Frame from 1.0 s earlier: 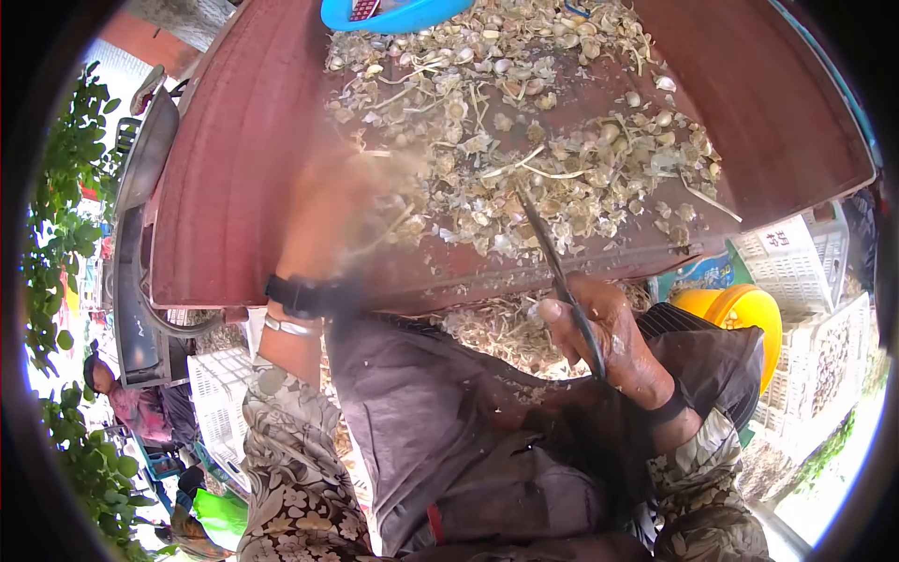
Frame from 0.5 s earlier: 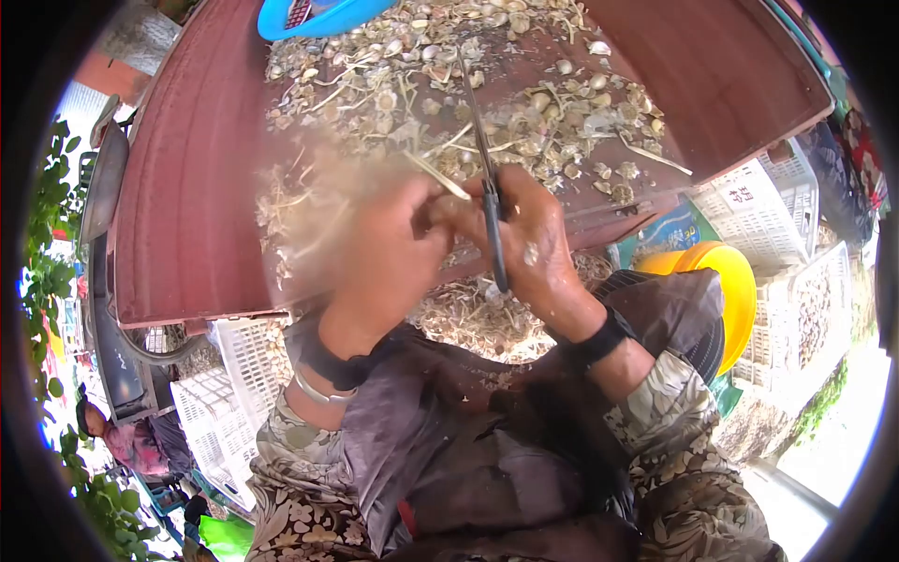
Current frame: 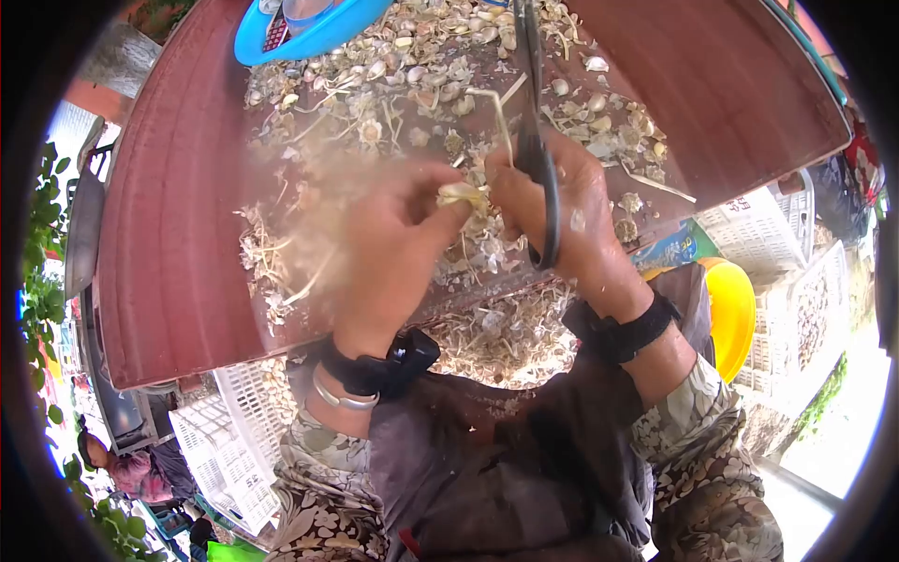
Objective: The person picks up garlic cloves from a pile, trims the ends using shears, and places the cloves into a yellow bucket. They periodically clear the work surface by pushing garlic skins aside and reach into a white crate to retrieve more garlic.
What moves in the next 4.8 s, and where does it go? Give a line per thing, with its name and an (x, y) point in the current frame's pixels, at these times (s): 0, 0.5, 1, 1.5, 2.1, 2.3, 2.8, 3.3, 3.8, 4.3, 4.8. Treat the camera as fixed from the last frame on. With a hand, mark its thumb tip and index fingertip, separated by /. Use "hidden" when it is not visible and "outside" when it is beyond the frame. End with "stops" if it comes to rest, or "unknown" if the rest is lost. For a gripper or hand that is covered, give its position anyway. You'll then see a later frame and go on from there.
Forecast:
black-handled metal shears: (531, 133) (463, 205) (449, 211) (461, 180) (452, 254) (495, 208) (511, 231) (493, 161) (459, 204) (461, 215) (469, 203)
garlic clove: (458, 195) (376, 175) (365, 169) (407, 209) (234, 417) hidden hidden hidden hidden hidden hidden
garlic clove: hidden hidden hidden hidden hidden hidden hidden (434, 189) (366, 183) (365, 177) (375, 170)
left hand: (457, 205)/(455, 182) (369, 177)/(384, 164) (358, 182)/(363, 164) (411, 210)/(411, 197) (248, 400)/(240, 388) (241, 365)/(239, 345) (314, 189)/(308, 173) (449, 208)/(446, 157) (363, 185)/(370, 167) (360, 185)/(377, 168) (359, 170)/(375, 155)
right hand: (488, 175)/(495, 172) (443, 227)/(491, 192) (437, 252)/(481, 239) (428, 215)/(455, 208) (421, 311)/(443, 283) (457, 262)/(469, 245) (474, 250)/(497, 232) (457, 194)/(459, 187) (466, 241)/(489, 190) (469, 265)/(502, 229) (453, 221)/(478, 248)

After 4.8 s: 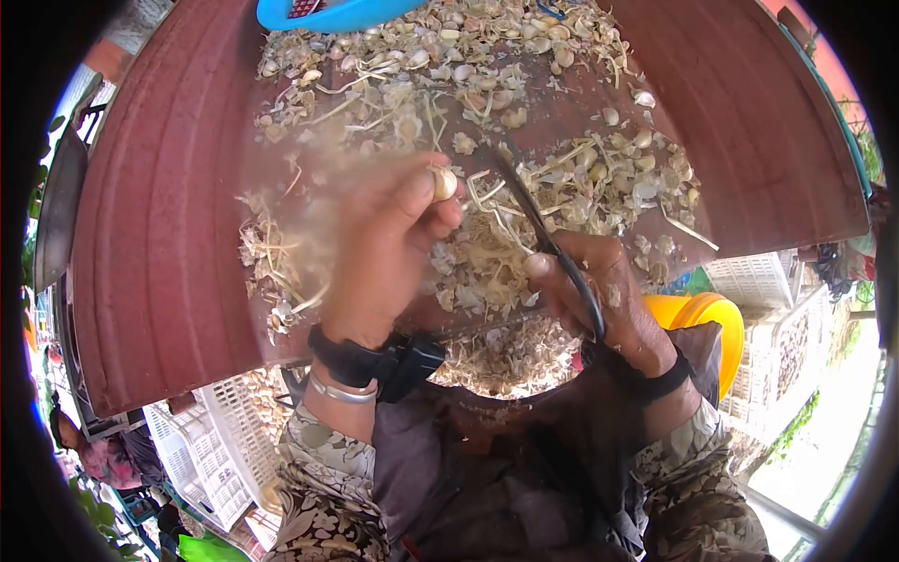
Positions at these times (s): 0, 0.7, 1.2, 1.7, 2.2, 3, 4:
black-handled metal shears: (545, 239) (553, 249) (681, 232) (709, 239) (700, 240) (682, 236) (599, 291)
garlic clove: (441, 183) (508, 286) (302, 455) hidden hidden hidden hidden
left hand: (425, 180)/(440, 163) (499, 296)/(496, 277) (323, 418)/(320, 395) (338, 178)/(352, 154) (416, 194)/(424, 170) (353, 131)/(345, 124) (355, 182)/(363, 160)
right hand: (531, 259)/(543, 285) (521, 295)/(522, 285) (654, 257)/(637, 293) (685, 255)/(669, 284) (675, 261)/(665, 281) (657, 259)/(649, 265) (574, 325)/(594, 303)

